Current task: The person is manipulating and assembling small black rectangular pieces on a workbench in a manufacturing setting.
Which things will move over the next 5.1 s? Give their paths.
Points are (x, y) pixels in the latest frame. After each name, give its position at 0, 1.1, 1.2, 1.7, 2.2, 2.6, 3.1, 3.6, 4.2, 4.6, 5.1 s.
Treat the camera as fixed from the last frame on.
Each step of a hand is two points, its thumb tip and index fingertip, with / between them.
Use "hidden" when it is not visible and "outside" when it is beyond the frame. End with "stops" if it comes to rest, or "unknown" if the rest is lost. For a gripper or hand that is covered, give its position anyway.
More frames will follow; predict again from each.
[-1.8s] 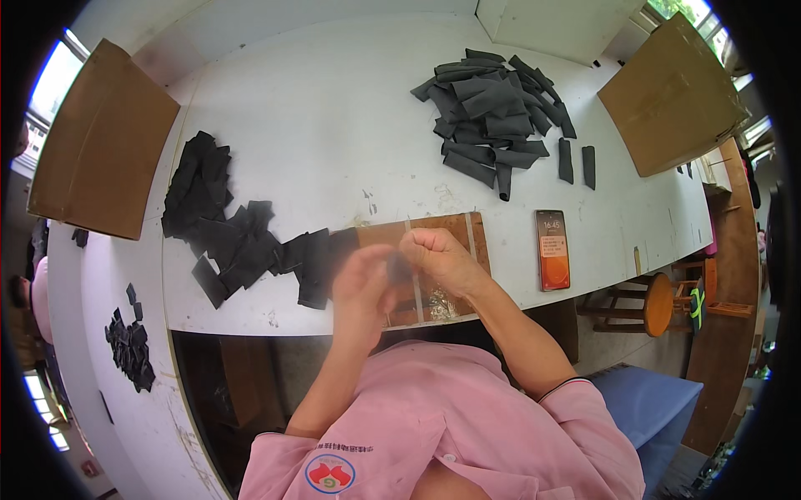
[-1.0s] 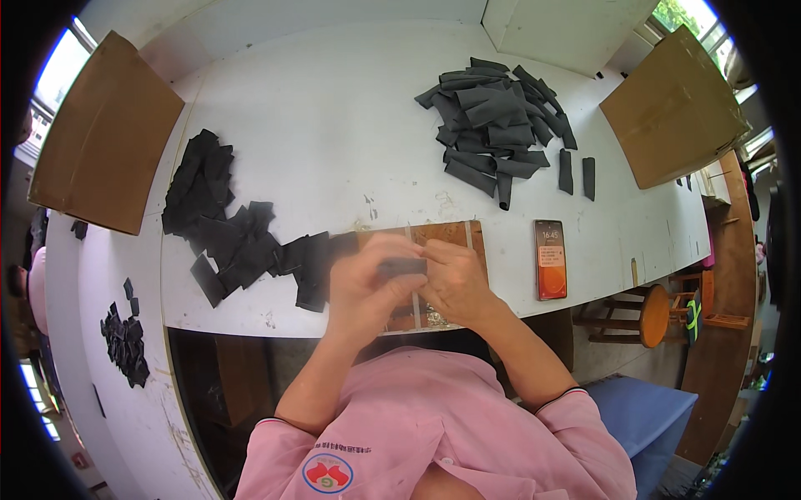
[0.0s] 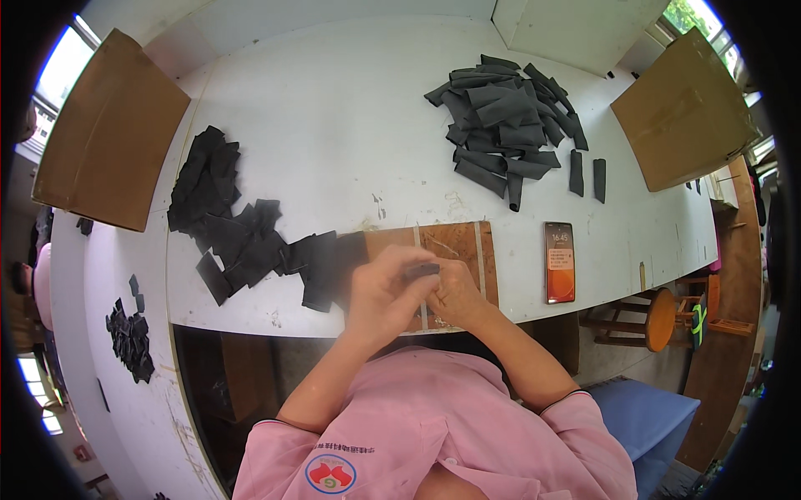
black fabric sleeve: (421, 270) (371, 251) (503, 90) (513, 191) stops
black fabric sleeve: hidden (362, 290) (362, 290) (361, 285) (379, 303) (406, 303) (407, 311) (405, 310) (404, 311) (389, 292) (396, 313)
left hand: (432, 279)/(431, 264) (324, 250)/(331, 250) (331, 249)/(327, 246) (351, 285)/(344, 278) (364, 297)/(364, 295) (386, 311)/(383, 310) (386, 310)/(377, 303) (393, 318)/(390, 318) (389, 317)/(387, 315) (388, 317)/(385, 309) (387, 310)/(383, 301)
right hand: (407, 286)/(410, 276) (408, 274)/(425, 274) (468, 143)/(458, 170) (393, 327)/(402, 335) (395, 319)/(405, 313) (398, 314)/(407, 308) (405, 307)/(413, 302) (421, 312)/(422, 308) (412, 316)/(419, 309) (397, 321)/(402, 308) (402, 309)/(399, 316)

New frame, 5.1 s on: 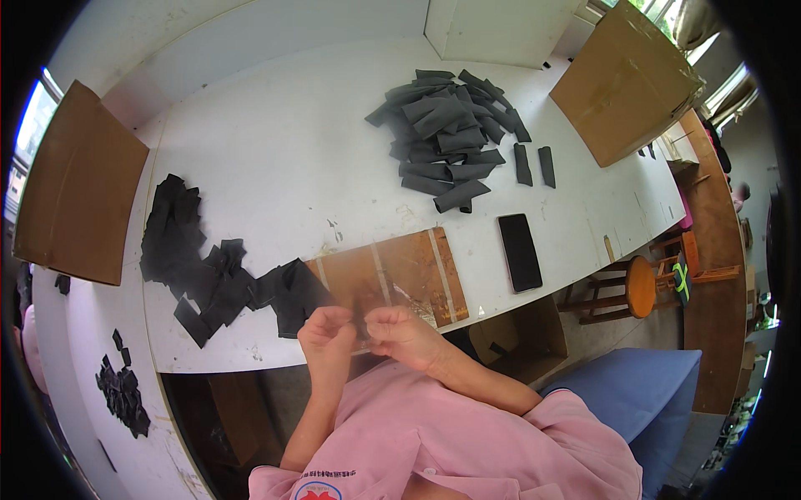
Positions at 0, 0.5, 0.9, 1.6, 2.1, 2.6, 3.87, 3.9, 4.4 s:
black fabric sleeve: (360, 322) (376, 337) (365, 327) (351, 265) (362, 279) (372, 295) (371, 288) (364, 285) (358, 288)
left hand: (356, 326)/(351, 317) (373, 352)/(380, 309) (351, 313)/(347, 301) (327, 257)/(336, 242) (336, 278)/(345, 255) (358, 291)/(362, 274) (351, 285)/(353, 273) (333, 283)/(341, 275) (336, 289)/(345, 283)
right hand: (369, 321)/(367, 329) (380, 310)/(376, 318) (367, 311)/(377, 308) (362, 243)/(375, 270) (359, 256)/(371, 279) (366, 273)/(377, 291) (371, 297)/(383, 287) (370, 298)/(385, 286) (365, 301)/(385, 294)

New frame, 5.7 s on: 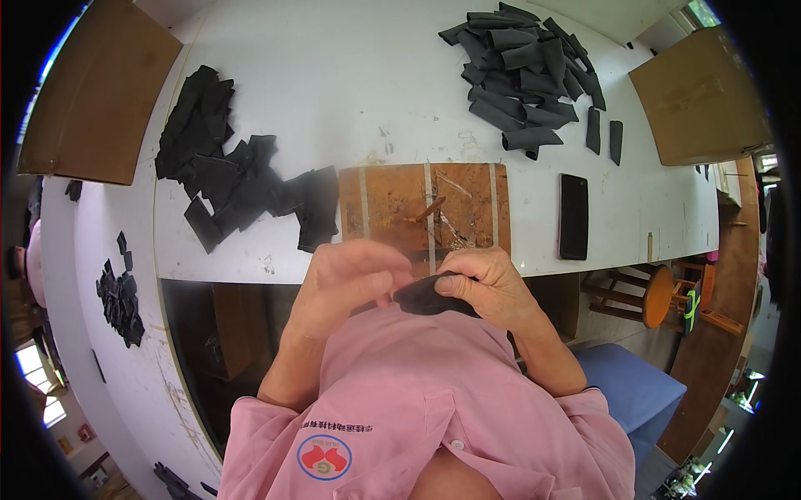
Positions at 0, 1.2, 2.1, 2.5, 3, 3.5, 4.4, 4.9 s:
black fabric sleeve: (431, 296) (427, 306) (415, 253) (392, 235) (417, 227) (447, 255) (429, 208) (422, 204)
left hand: (382, 272)/(400, 265) (399, 298)/(397, 295) (406, 260)/(405, 253) (413, 265)/(409, 244) (407, 240)/(409, 229) (430, 277)/(429, 244) (397, 189)/(414, 169) (397, 197)/(410, 183)
right hand: (434, 286)/(436, 285) (428, 300)/(428, 295) (423, 260)/(426, 252) (431, 260)/(432, 259) (432, 247)/(435, 258) (455, 260)/(449, 258) (443, 181)/(443, 203) (438, 185)/(444, 212)

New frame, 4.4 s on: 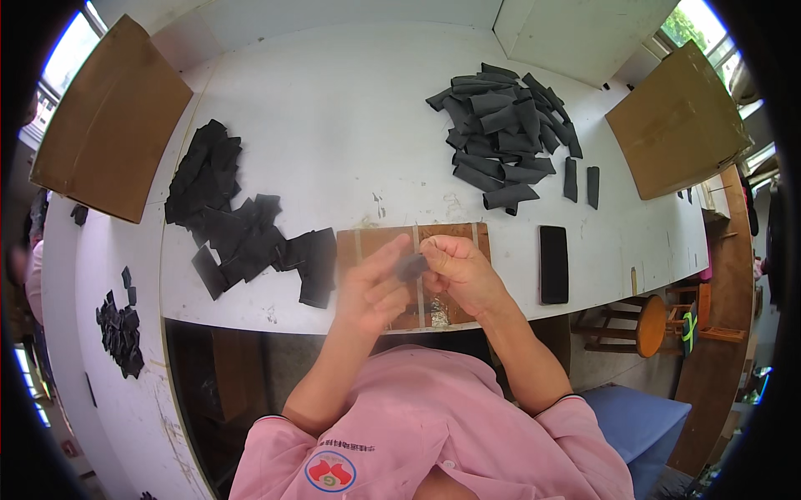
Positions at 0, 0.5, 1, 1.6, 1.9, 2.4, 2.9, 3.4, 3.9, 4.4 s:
black fabric sleeve: (411, 266) (406, 263) (421, 271) (436, 271) (418, 271) (403, 275) hidden hidden hidden hidden
black fabric sleeve: (317, 267) (317, 267) (317, 267) (317, 267) (317, 267) (317, 267) (318, 262) (388, 319) (410, 338) (420, 272)
left hand: (386, 250)/(401, 232) (387, 257)/(398, 244) (405, 263)/(403, 239) (441, 284)/(438, 274) (423, 272)/(420, 259) (366, 264)/(379, 261) (307, 271)/(300, 272) (371, 322)/(363, 320) (402, 315)/(404, 308) (400, 304)/(400, 299)
right hand: (425, 242)/(426, 261) (421, 246)/(428, 268) (421, 251)/(425, 253) (417, 286)/(427, 279) (411, 282)/(417, 272) (410, 287)/(430, 285) (460, 235)/(446, 253) (389, 323)/(403, 293) (427, 331)/(430, 325) (415, 304)/(422, 297)

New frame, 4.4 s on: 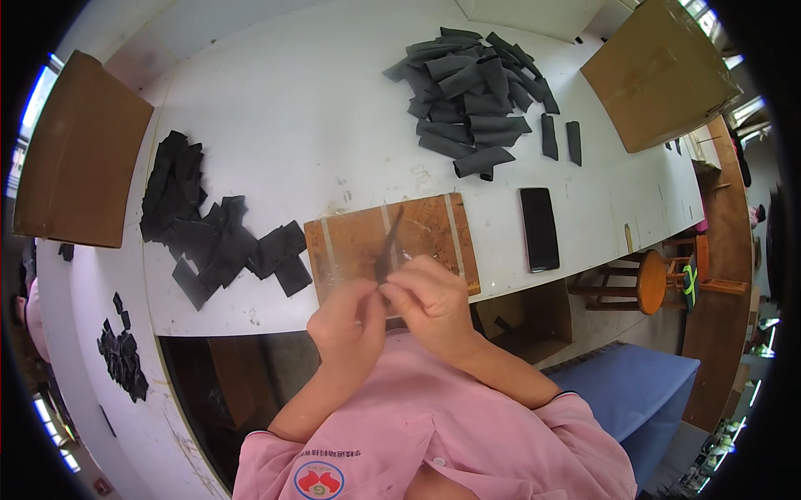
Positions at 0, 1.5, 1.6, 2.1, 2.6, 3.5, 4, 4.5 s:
black fabric sleeve: (388, 256) (360, 297) (343, 276) (354, 231) (387, 255) (390, 261) (394, 260) (358, 257)
left hand: (371, 293)/(370, 287) (326, 272)/(351, 246) (316, 259)/(352, 219) (333, 226)/(350, 198) (374, 253)/(373, 231) (394, 266)/(386, 245) (386, 256)/(385, 237) (317, 253)/(324, 248)
right hand: (386, 292)/(393, 283) (372, 273)/(384, 265) (361, 241)/(371, 256) (369, 221)/(375, 244) (392, 236)/(398, 231) (387, 268)/(390, 257) (384, 267)/(388, 259) (377, 273)/(396, 268)

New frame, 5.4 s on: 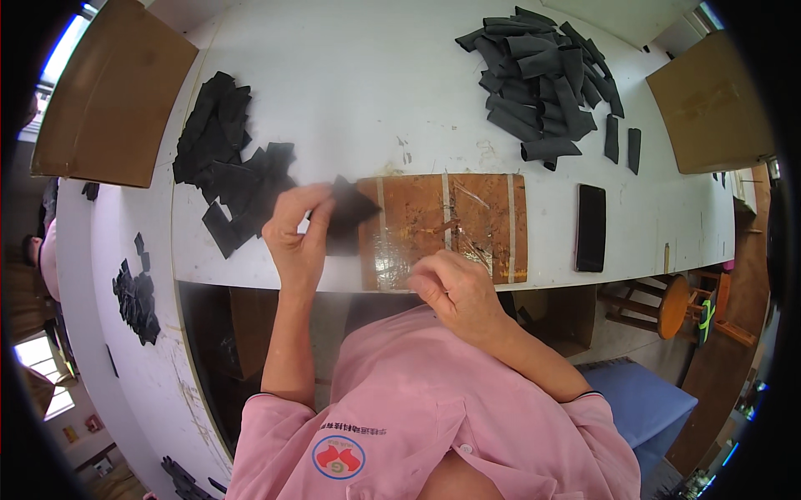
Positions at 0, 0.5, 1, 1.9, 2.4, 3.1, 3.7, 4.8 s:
black fabric sleeve: (349, 207) (442, 257) (445, 261) (445, 226) (434, 253) (440, 264) (458, 347) (400, 213)
left hand: (327, 204)/(325, 194) (411, 251)/(413, 244) (419, 261)/(420, 263) (416, 239)/(411, 227) (410, 244)/(411, 233) (426, 260)/(425, 230) (410, 325)/(447, 303) (368, 204)/(396, 188)
right hand: (410, 288)/(422, 272) (451, 258)/(456, 254) (467, 271)/(467, 256) (425, 257)/(436, 254) (428, 250)/(428, 265) (434, 245)/(438, 249) (477, 289)/(478, 291) (415, 192)/(418, 210)

